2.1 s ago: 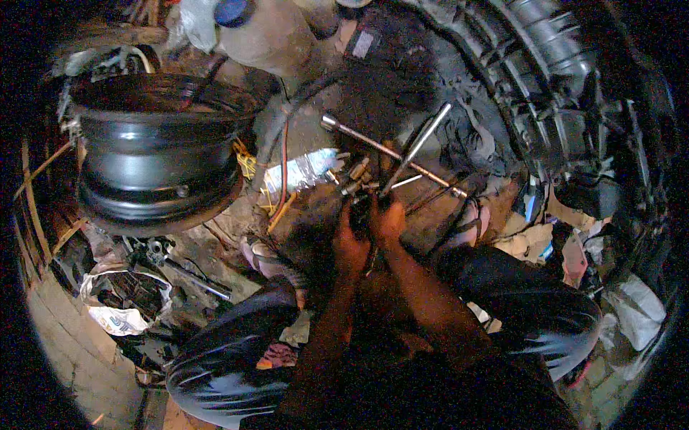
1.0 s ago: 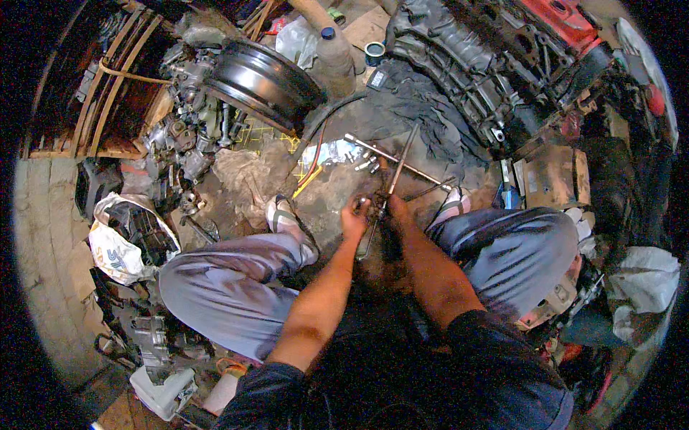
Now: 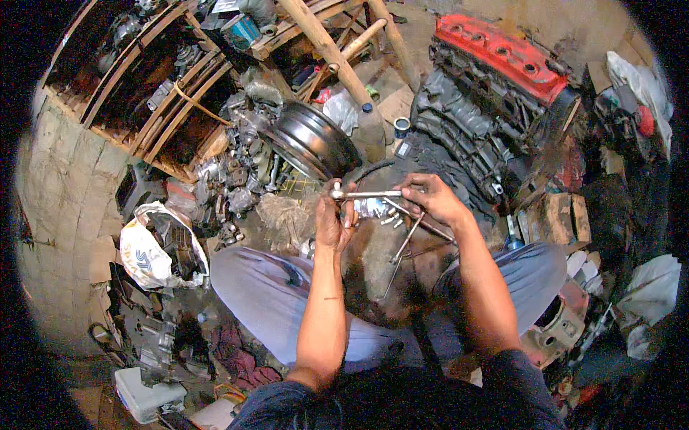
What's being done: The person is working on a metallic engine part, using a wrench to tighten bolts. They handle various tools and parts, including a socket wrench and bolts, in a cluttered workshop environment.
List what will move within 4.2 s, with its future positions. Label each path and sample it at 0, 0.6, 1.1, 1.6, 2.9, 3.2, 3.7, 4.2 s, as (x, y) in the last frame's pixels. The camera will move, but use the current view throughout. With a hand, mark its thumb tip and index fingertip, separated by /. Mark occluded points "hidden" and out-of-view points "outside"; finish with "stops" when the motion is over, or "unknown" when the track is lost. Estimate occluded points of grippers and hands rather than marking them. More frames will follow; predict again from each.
chrome ratchet wrench: (369, 195) (379, 201) (399, 197) (438, 240) (436, 245) (434, 246) (443, 188) (465, 147)
small chrome socket: (337, 186) (347, 189) (380, 196) (375, 238) (392, 229) (390, 235) stops
wide chrome socket: hidden hidden hidden hidden hidden (366, 217) (342, 158) (372, 142)
left hand: (322, 197)/(338, 181) (336, 195)/(352, 179) (384, 193)/(387, 190) (373, 235)/(376, 238) (390, 241)/(386, 235) (364, 220)/(360, 215) (341, 155)/(349, 150) (368, 146)/(365, 138)
right hand: (401, 193)/(398, 197) (410, 203)/(411, 203) (395, 196)/(400, 180) (426, 222)/(436, 229) (428, 226)/(432, 236) (430, 218)/(432, 225) (458, 145)/(443, 153) (461, 122)/(452, 118)

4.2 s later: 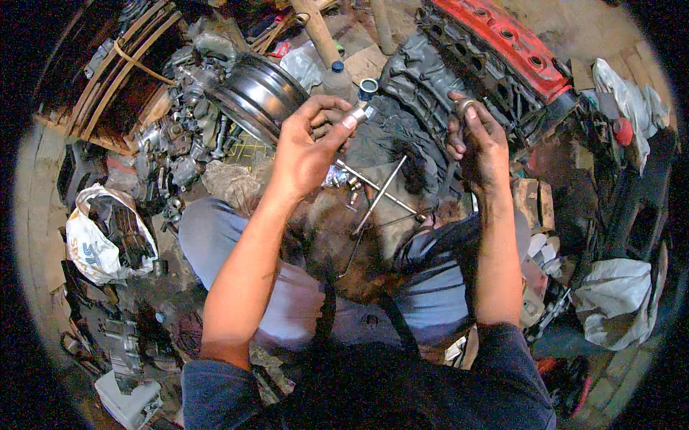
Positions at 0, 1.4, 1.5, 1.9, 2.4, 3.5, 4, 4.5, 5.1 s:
chrome ratchet wrench: (466, 134) (419, 179) (418, 179) (418, 176) (410, 181) (426, 172) (410, 175) (409, 177) (426, 165)
wide chrome socket: (358, 115) (392, 152) (392, 152) (384, 146) (386, 150) (377, 142) (382, 138) (386, 149) (401, 137)
left hand: (353, 120)/(349, 109) (385, 132)/(385, 166) (385, 131)/(385, 166) (378, 125)/(380, 155) (376, 125)/(373, 169) (372, 133)/(393, 155) (371, 132)/(389, 135) (382, 136)/(389, 133) (390, 139)/(392, 133)
right hand: (469, 107)/(452, 98) (418, 146)/(412, 146) (415, 147)/(411, 148) (425, 133)/(409, 132) (416, 137)/(394, 138) (436, 123)/(413, 128) (396, 169)/(403, 149) (401, 178)/(407, 156) (432, 133)/(412, 129)

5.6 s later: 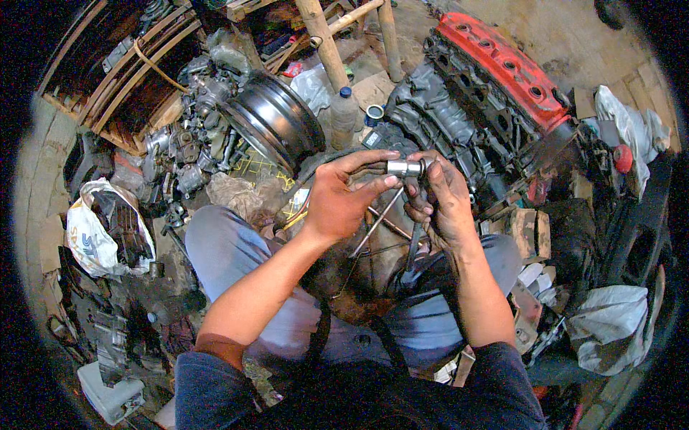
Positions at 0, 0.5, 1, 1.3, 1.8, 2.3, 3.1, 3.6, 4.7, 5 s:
chrome ratchet wrench: (420, 206) (422, 201) (420, 202) (421, 204) (428, 196) (434, 195) (435, 192) (440, 197) (401, 204) (382, 237)
wide chrome socket: (397, 168) (400, 172) (400, 172) (403, 168) (394, 164) (400, 169) (410, 168) (409, 167) (311, 195) (324, 238)
left hand: (394, 182)/(393, 158) (394, 176)/(397, 157) (391, 174)/(394, 158) (385, 161)/(387, 148) (378, 155)/(388, 149) (384, 164)/(397, 151) (398, 182)/(398, 150) (394, 177)/(393, 150) (321, 192)/(320, 188) (330, 235)/(328, 233)
right hand: (437, 161)/(411, 161) (430, 176)/(415, 164) (436, 175)/(415, 167) (439, 165)/(419, 163) (457, 174)/(432, 162) (456, 180)/(433, 160) (411, 180)/(415, 164) (410, 183)/(417, 161) (386, 196)/(394, 195) (374, 230)/(382, 228)

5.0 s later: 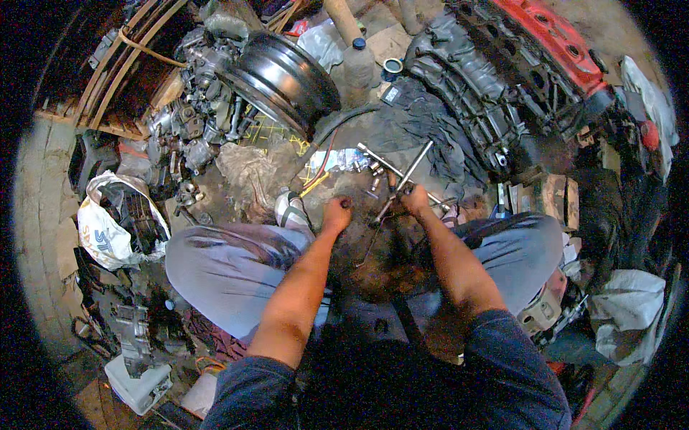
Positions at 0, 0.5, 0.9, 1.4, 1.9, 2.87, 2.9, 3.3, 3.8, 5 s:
chrome ratchet wrench: (407, 200) (399, 224) (401, 231) (399, 231) (405, 238) (414, 214) (415, 214) (412, 228) (409, 229) (387, 203)
chrome cross wrench: (405, 178) (405, 178) (405, 178) (405, 178) (409, 178) (389, 157) (391, 157) (395, 157) (408, 176) (407, 177)
wide chrome socket: (346, 203) (364, 195) hidden hidden hidden hidden hidden hidden hidden hidden
left hand: (351, 200)/(349, 198) (366, 192)/(362, 186) (385, 188)/(381, 173) (386, 201)/(383, 194) (383, 210)/(378, 208) (340, 165)/(345, 165) (343, 166)/(346, 166) (354, 179)/(345, 172) (376, 215)/(376, 209) (360, 190)/(363, 177)
right hand: (398, 193)/(406, 190) (387, 207)/(391, 204) (391, 219)/(394, 210) (395, 219)/(403, 212) (400, 220)/(400, 217) (441, 199)/(434, 194) (442, 199)/(435, 195) (434, 209)/(427, 213) (421, 193)/(418, 198) (375, 189)/(378, 180)

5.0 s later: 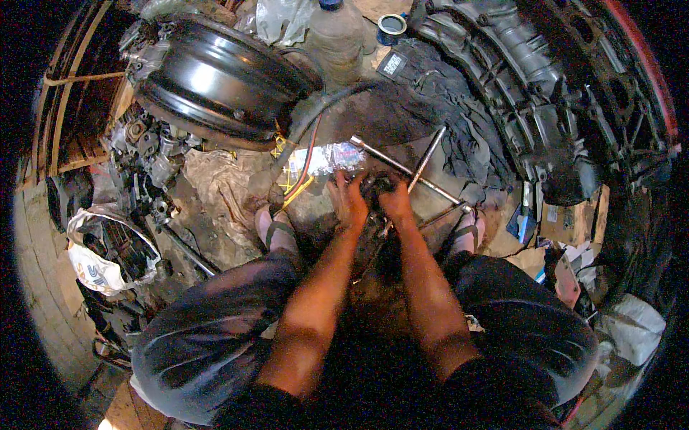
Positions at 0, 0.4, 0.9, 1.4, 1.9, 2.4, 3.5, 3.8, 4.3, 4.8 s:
chrome ratchet wrench: (390, 204) (397, 211) (400, 217) (398, 217) (377, 200) (371, 201) hidden (509, 402) outside outside
stepped chrome socket: hidden hidden hidden (325, 188) (337, 192) (348, 193) (366, 323) (373, 336) (392, 371) outside
left hand: (356, 188)/(359, 172) (351, 178)/(344, 177) (343, 194)/(335, 185) (333, 187)/(322, 180) (334, 189)/(334, 183) (353, 191)/(347, 185) (333, 367)/(376, 238) (308, 376)/(345, 268) (361, 408)/(340, 321) outside
right hand: (374, 187)/(378, 174) (395, 182)/(397, 175) (378, 208)/(379, 192) (375, 203)/(381, 190) (360, 196)/(370, 184) (361, 198)/(364, 191) unknown

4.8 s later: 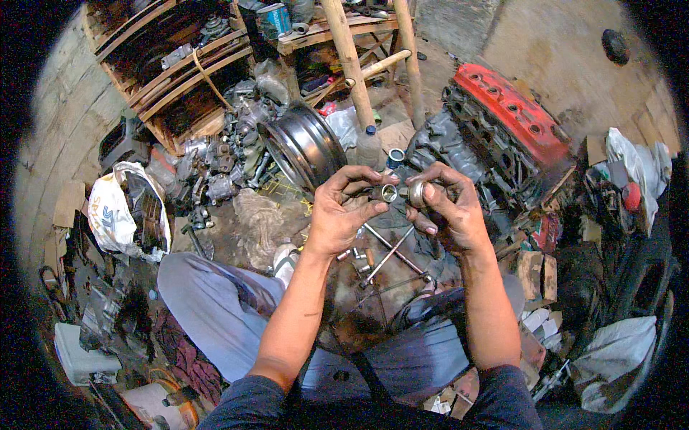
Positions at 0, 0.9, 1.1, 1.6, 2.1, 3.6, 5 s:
chrome ratchet wrench: (426, 209) (420, 220) (420, 219) (417, 227) (418, 221) (395, 277) (378, 278)
stepped chrome socket: (386, 193) (400, 196) (401, 194) (406, 198) (403, 195) (414, 264) hidden
left hand: (387, 208)/(377, 174) (402, 209)/(395, 181) (404, 205)/(399, 180) (410, 206)/(406, 186) (403, 195)/(399, 189) (348, 282)/(346, 282) (362, 273)/(363, 275)
right hand: (423, 185)/(416, 186) (428, 184)/(401, 180) (431, 179)/(402, 185) (432, 179)/(405, 194) (431, 177)/(413, 189) (411, 258)/(408, 270) (363, 274)/(364, 280)

